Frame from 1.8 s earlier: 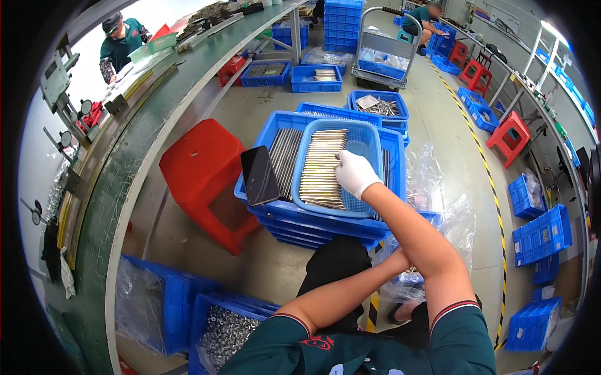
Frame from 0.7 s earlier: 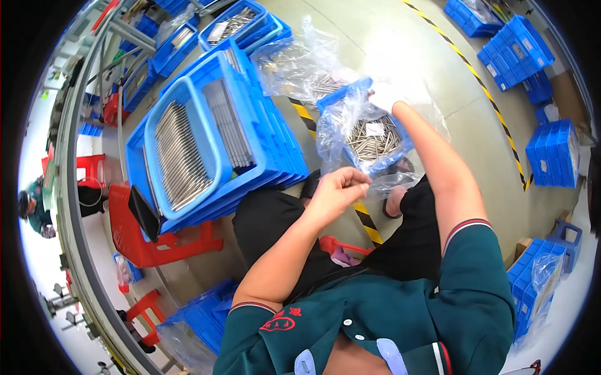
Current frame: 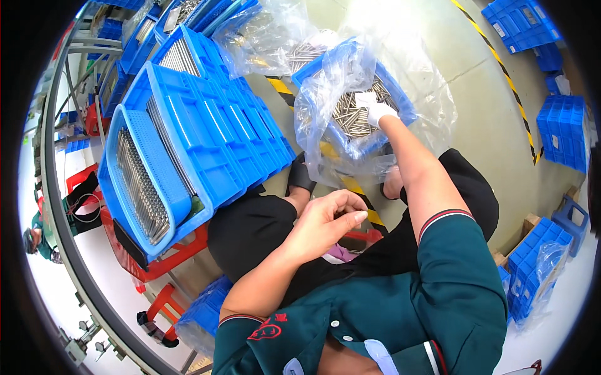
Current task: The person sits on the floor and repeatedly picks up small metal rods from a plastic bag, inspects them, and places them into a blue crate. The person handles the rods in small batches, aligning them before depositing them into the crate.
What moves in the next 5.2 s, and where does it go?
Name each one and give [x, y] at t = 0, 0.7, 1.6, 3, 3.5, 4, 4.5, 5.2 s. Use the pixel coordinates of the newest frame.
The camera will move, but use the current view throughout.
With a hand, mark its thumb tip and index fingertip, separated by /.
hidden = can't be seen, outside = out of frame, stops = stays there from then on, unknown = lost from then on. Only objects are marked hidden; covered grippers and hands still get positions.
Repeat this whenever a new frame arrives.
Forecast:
bunch of metal rods: hidden hidden hidden [352, 105] [355, 102] [351, 117] [338, 164] [334, 162]
left hand: [362, 215]/[362, 211] [360, 217]/[359, 214] [359, 217]/[360, 215] [358, 215]/[357, 212] [345, 203]/[349, 201] [286, 154]/[298, 158] [295, 174]/[307, 174] [302, 176]/[301, 169]
right hand: [370, 113]/[370, 108] [350, 120]/[352, 122] [359, 111]/[359, 112] [347, 110]/[348, 111] [354, 109]/[356, 109] [358, 128]/[362, 136] [340, 184]/[344, 180] [332, 181]/[342, 165]

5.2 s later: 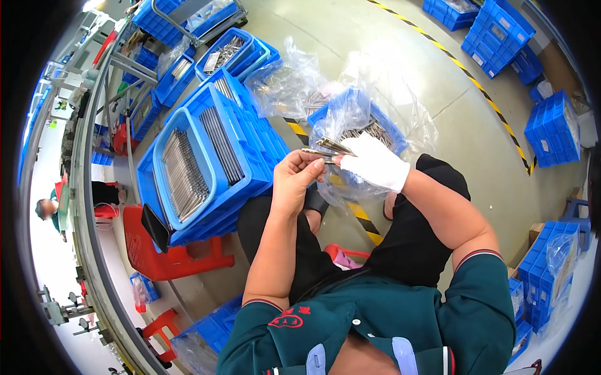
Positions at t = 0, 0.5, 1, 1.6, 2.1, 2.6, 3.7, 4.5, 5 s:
bunch of metal rods: [338, 151] [336, 156] [337, 152] [334, 164] [332, 167] [332, 166] [332, 164] [326, 172] [329, 174]
left hand: [317, 159]/[317, 157] [304, 156]/[305, 156] [309, 161]/[307, 160] [303, 157]/[304, 156] [314, 164]/[312, 162] [313, 163]/[311, 161] [309, 161]/[313, 155] [304, 157]/[309, 155] [311, 165]/[311, 162]
right hand: [337, 161]/[344, 156] [339, 166]/[347, 163] [336, 162]/[345, 163] [334, 172]/[345, 176] [331, 175]/[344, 175] [330, 172]/[342, 175] [329, 167]/[340, 169] [326, 173]/[339, 187] [328, 176]/[342, 189]

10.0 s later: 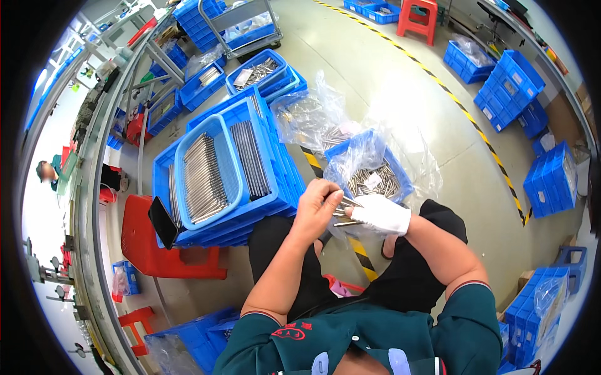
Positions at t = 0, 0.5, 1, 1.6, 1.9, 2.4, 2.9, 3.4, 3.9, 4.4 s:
bunch of metal rods: [348, 210] [352, 220] [354, 236] [369, 221] [393, 208] [404, 219] [412, 214] [405, 206] [380, 166] [361, 165]
single metal rod: hidden hidden hidden [366, 209] [371, 160] [286, 107] [308, 129] hidden hidden hidden
left hand: [339, 194]/[336, 194] [348, 202]/[343, 204] [321, 186]/[322, 204] [356, 197]/[350, 207] [350, 142]/[346, 158] [291, 105]/[290, 113] [318, 132]/[310, 134] [314, 126]/[314, 131] [332, 132]/[338, 134] [341, 172]/[349, 162]
right hand: [347, 212]/[356, 218] [352, 216]/[360, 228] [355, 234]/[366, 240] [371, 220]/[376, 231] [393, 210]/[393, 212] [407, 214]/[412, 223] [414, 208]/[420, 217] [409, 208]/[409, 213] [379, 171]/[371, 172] [351, 173]/[351, 164]

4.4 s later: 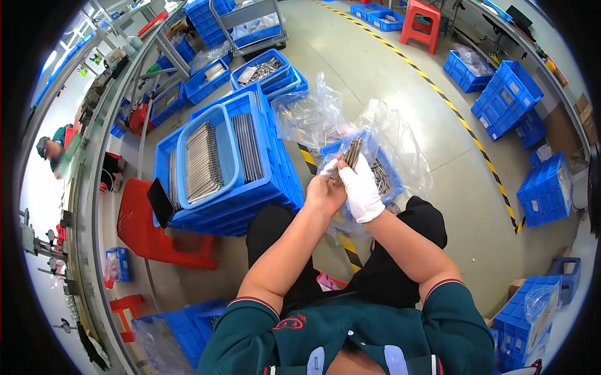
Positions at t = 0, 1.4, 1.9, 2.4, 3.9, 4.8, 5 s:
bunch of metal rods: [350, 157] [334, 196] [335, 177] [337, 164] [337, 166] [337, 170] [331, 177]
left hand: [332, 165]/[340, 156] [338, 170]/[327, 171] [307, 153]/[317, 163] [310, 158]/[319, 161] [309, 158]/[314, 166] [307, 160]/[310, 165] [312, 162]/[316, 168]
right hand: [340, 163]/[340, 155] [331, 199]/[329, 208] [338, 185]/[341, 194] [341, 174]/[346, 173] [340, 172]/[347, 176] [337, 179]/[344, 181] [334, 183]/[340, 186]

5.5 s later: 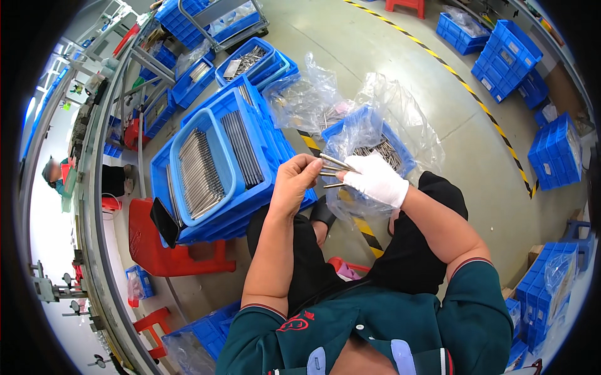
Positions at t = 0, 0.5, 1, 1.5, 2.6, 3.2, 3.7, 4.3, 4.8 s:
bunch of metal rods: [337, 170] [333, 181] [334, 181] [291, 156] [199, 166] stops
left hand: [319, 161]/[322, 165] [315, 158]/[320, 164] [318, 162]/[321, 165] [332, 154]/[331, 149] [342, 162]/[339, 149] [346, 165]/[341, 148] [343, 163]/[342, 156] [346, 167]/[344, 155] [341, 172]/[338, 162]
right hand: [341, 177]/[350, 177] [338, 185]/[347, 186] [337, 186]/[345, 186] [298, 166]/[290, 161] [198, 173]/[197, 168] [199, 166]/[197, 167] [191, 155]/[187, 154] [219, 158]/[218, 160] [211, 149]/[209, 149]

